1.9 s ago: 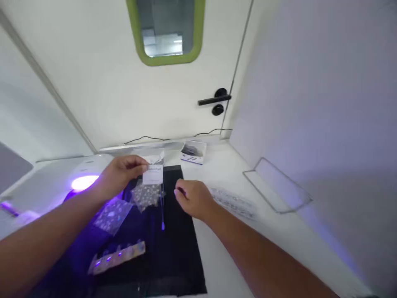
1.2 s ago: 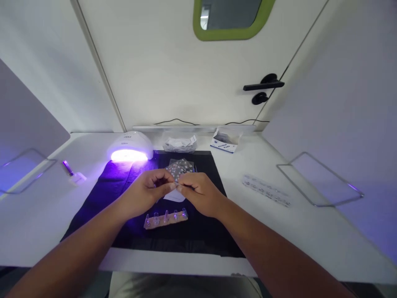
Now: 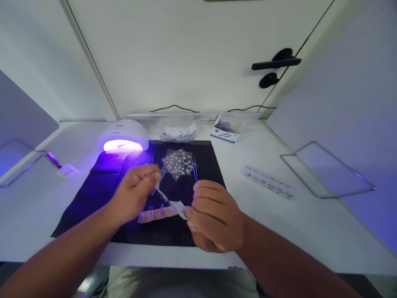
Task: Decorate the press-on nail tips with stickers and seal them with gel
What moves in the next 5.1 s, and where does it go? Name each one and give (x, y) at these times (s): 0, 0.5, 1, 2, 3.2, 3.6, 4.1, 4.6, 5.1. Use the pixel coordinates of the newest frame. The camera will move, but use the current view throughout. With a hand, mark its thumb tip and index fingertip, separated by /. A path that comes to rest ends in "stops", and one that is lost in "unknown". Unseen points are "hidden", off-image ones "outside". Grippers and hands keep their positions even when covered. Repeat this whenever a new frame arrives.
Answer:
white alcohol pad sachet: (180, 209) (191, 184) (189, 172) (180, 182) (179, 198) (179, 195) (190, 162) hidden hidden
small white alcohol wipe: hidden hidden hidden hidden hidden hidden (142, 164) (138, 163) (161, 180)
left hand: (159, 174)/(149, 192) (158, 126)/(152, 137) (180, 120)/(177, 115) (169, 184)/(175, 181) (170, 199)/(172, 204) (169, 198)/(170, 202) (132, 164)/(134, 164) (136, 161)/(135, 156) (159, 178)/(160, 181)
right hand: (188, 211)/(185, 220) (202, 181)/(193, 182) (199, 170)/(193, 172) (190, 181)/(180, 177) (183, 181)/(180, 195) (180, 184)/(186, 198) (192, 153)/(197, 169) (187, 120)/(190, 117) (193, 239)/(187, 220)

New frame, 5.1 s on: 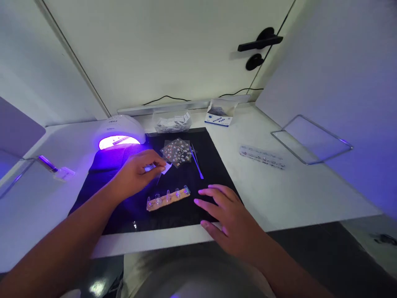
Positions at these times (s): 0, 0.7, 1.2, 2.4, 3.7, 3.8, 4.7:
small white alcohol wipe: (166, 168) (188, 183) (189, 184) (188, 188) (194, 188) stops
left hand: (163, 166)/(165, 168) (191, 191)/(191, 192) (187, 194)/(191, 198) (188, 189)/(187, 193) (188, 193)/(190, 197) (186, 195)/(188, 200) (186, 191)/(188, 194)
right hand: (204, 218)/(195, 202) (182, 224)/(181, 194) stops

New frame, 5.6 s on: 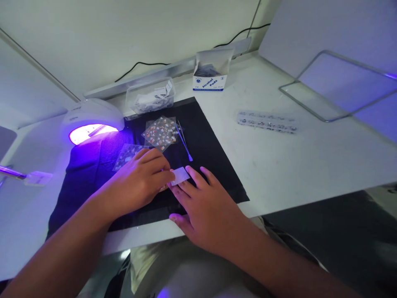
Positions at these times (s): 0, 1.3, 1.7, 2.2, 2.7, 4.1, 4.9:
small white alcohol wipe: (180, 175) (160, 172) (164, 173) (163, 172) (162, 175) (161, 172) (160, 170)
left hand: (173, 181)/(172, 181) (159, 183)/(159, 187) (160, 185)/(162, 189) (158, 183)/(160, 187) (158, 185)/(160, 191) (161, 184)/(164, 183) (160, 180)/(162, 182)
right hand: (169, 214)/(169, 183) (172, 221)/(170, 195) (161, 218)/(160, 188) (160, 218)/(161, 185) stops

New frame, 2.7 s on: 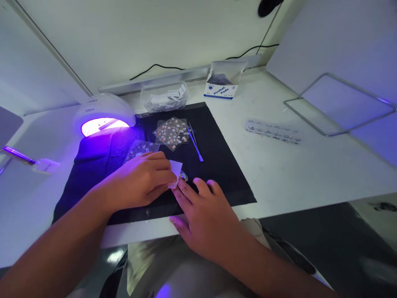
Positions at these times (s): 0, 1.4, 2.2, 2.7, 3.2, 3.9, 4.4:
small white alcohol wipe: (176, 172) (175, 169) (173, 168) (158, 165) (163, 174) (164, 170) (166, 177)
left hand: (172, 182)/(173, 188) (175, 181)/(177, 181) (174, 178)/(174, 179) (153, 173)/(160, 178) (160, 182)/(167, 187) (161, 176)/(167, 180) (162, 185)/(164, 189)
right hand: (170, 214)/(172, 184) (170, 214)/(171, 183) (170, 213)/(171, 182) (177, 217)/(177, 189) (163, 220)/(163, 188) (158, 219)/(161, 185) (157, 220)/(164, 189)

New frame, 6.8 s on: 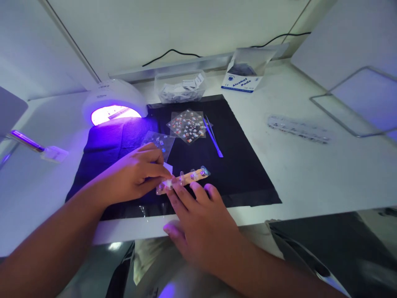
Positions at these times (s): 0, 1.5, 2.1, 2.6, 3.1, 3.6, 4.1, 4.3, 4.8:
small white alcohol wipe: (167, 171) (148, 169) (157, 177) (158, 173) (159, 173) (160, 173) (158, 170) (145, 163) (106, 149)
left hand: (167, 175)/(172, 181) (145, 173)/(154, 177) (154, 185)/(164, 193) (155, 177)/(162, 184) (156, 185)/(160, 193) (155, 179)/(163, 186) (152, 173)/(156, 179) (143, 163)/(145, 169) (104, 138)/(118, 132)
right hand: (164, 222)/(166, 186) (168, 224)/(167, 189) (154, 227)/(157, 192) (155, 224)/(156, 188) (154, 226)/(156, 190) (155, 226)/(156, 188) (156, 226)/(157, 186) (155, 227)/(155, 187) (157, 230)/(157, 188)

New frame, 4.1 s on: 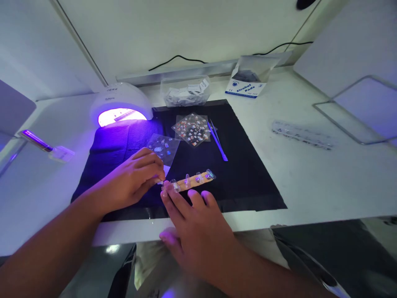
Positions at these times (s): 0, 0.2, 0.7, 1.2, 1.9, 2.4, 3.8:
small white alcohol wipe: (165, 173) (153, 166) (115, 151) (115, 151) (115, 151) (115, 151) (161, 120)
left hand: (158, 175)/(162, 182) (149, 165)/(151, 171) (111, 140)/(124, 134) (151, 171)/(150, 176) (157, 190)/(167, 195) (160, 192)/(169, 197) (159, 125)/(157, 114)
right hand: (161, 230)/(162, 189) (160, 231)/(161, 189) (162, 233)/(162, 190) (167, 238)/(167, 202) (235, 194)/(247, 204) (251, 163)/(271, 178) (251, 127)/(270, 141)

